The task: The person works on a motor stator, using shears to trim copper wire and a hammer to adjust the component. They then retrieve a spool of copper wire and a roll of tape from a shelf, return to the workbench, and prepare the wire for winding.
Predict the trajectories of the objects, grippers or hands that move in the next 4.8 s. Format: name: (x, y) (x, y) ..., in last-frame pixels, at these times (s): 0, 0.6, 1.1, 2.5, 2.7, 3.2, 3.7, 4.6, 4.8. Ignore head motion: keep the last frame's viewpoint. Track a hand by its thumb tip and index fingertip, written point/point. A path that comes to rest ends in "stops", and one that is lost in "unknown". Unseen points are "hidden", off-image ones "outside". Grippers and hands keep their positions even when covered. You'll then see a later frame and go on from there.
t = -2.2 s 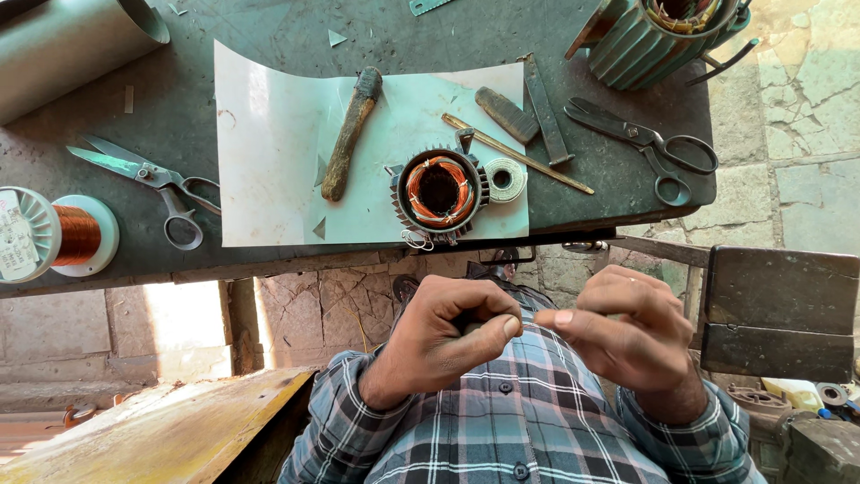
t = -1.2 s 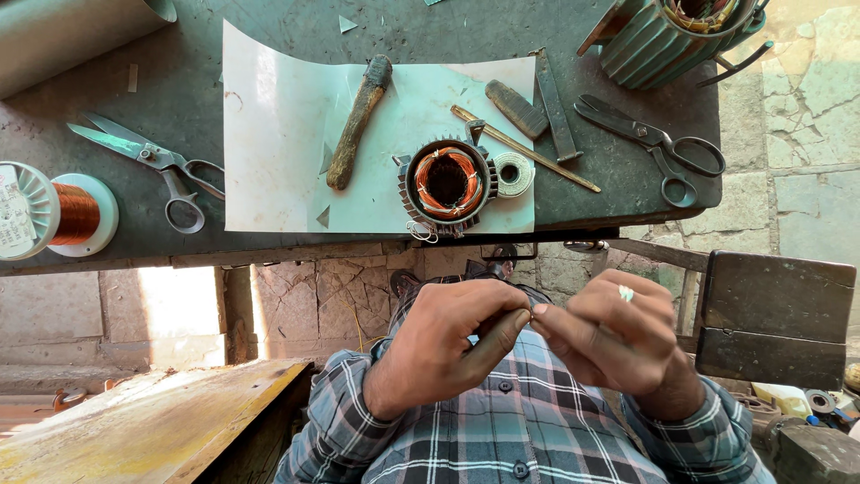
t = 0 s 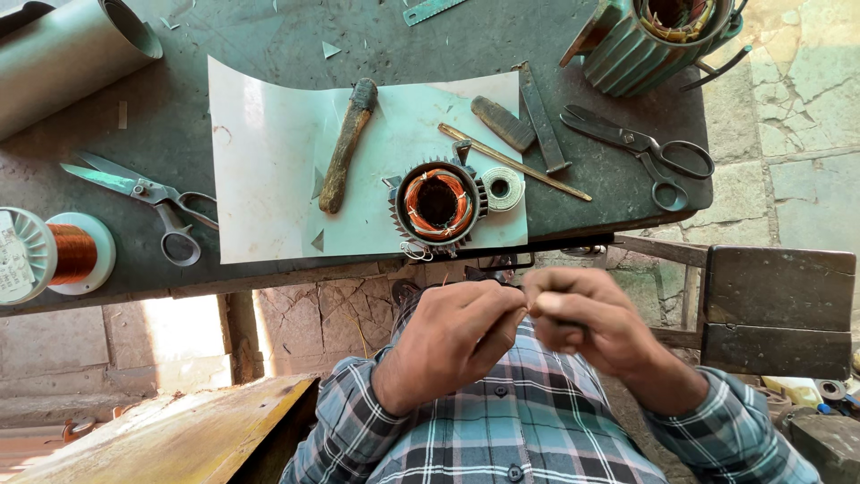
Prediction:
thin copper wire: (528, 308) (535, 311) (531, 309) (532, 326) stops
left hand: (522, 318)/(521, 304) (530, 326)/(529, 309) (522, 321)/(522, 310) (523, 338)/(525, 324) stops
right hand: (541, 316)/(533, 305) (535, 321)/(542, 304) (534, 316)/(542, 308) (558, 329)/(535, 328) (551, 352)/(552, 298) (534, 347)/(541, 326) (529, 356)/(543, 319) (542, 338)/(537, 330) (536, 345)/(541, 332)

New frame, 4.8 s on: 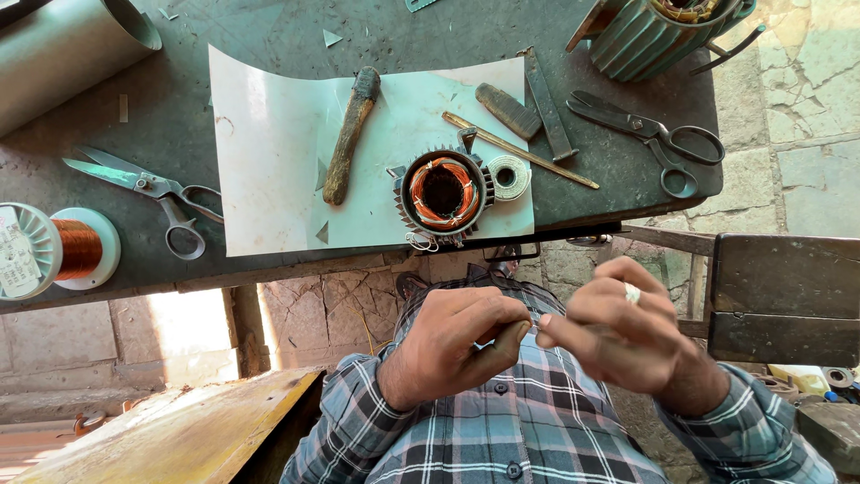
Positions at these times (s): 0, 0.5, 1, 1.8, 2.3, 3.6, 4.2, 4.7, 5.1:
thin copper wire: (533, 321) (535, 321) (543, 327) (560, 306) (512, 365) (391, 395) (416, 376) (439, 362) (446, 359)
metal tool drawer: (511, 250) (511, 250) (511, 250) (511, 250) (527, 251) (508, 281) stops
left hand: (524, 331)/(524, 316) (524, 326)/(524, 314) (530, 331)/(532, 319) (555, 327)/(551, 316) (505, 366)/(503, 363) (384, 397)/(381, 398) (408, 379)/(405, 378) (431, 363)/(428, 364) (436, 359)/(434, 358)
right hand: (537, 341)/(542, 328) (538, 342)/(556, 307) (541, 357)/(560, 337) (561, 316)/(553, 294) (545, 257)/(550, 235) (549, 248)/(561, 251) (592, 282)/(598, 276) (532, 269)/(558, 263) (554, 275)/(577, 270)

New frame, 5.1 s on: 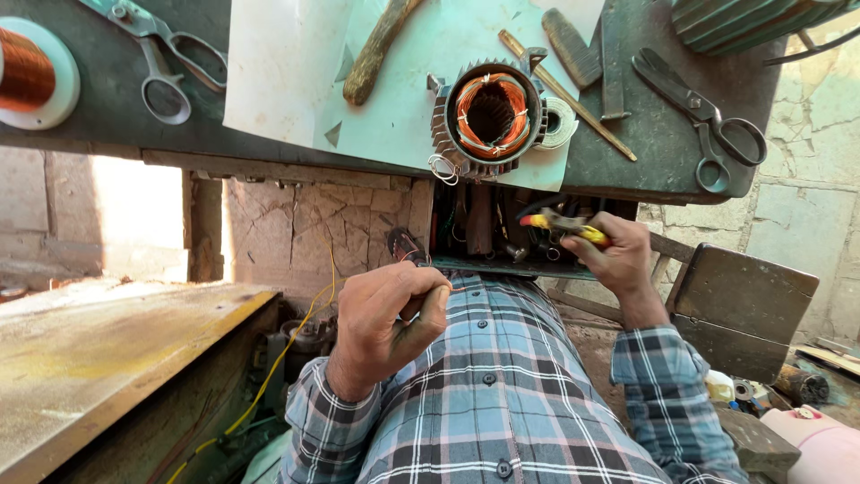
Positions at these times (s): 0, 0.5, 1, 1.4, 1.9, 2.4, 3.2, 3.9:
thin copper wire: (454, 289) (468, 297) (476, 289) (480, 264) (487, 285) (496, 278) (610, 396) (763, 261)
pliers with red and yellow handles: (567, 226) (592, 257) (598, 280) (597, 257) (601, 313) (714, 308) (693, 400) outside
left hand: (441, 287)/(442, 284) (454, 287)/(453, 285) (461, 286)/(458, 278) (466, 262)/(463, 251) (476, 272)/(477, 275) (474, 279)/(473, 273) (590, 372)/(596, 373) (740, 249)/(744, 248)
right hand: (561, 240)/(584, 241) (558, 286)/(568, 274) (631, 292)/(622, 239) (636, 271)/(617, 193) (606, 372)/(585, 319) (712, 305)/(707, 223) (700, 418)/(644, 357) outside

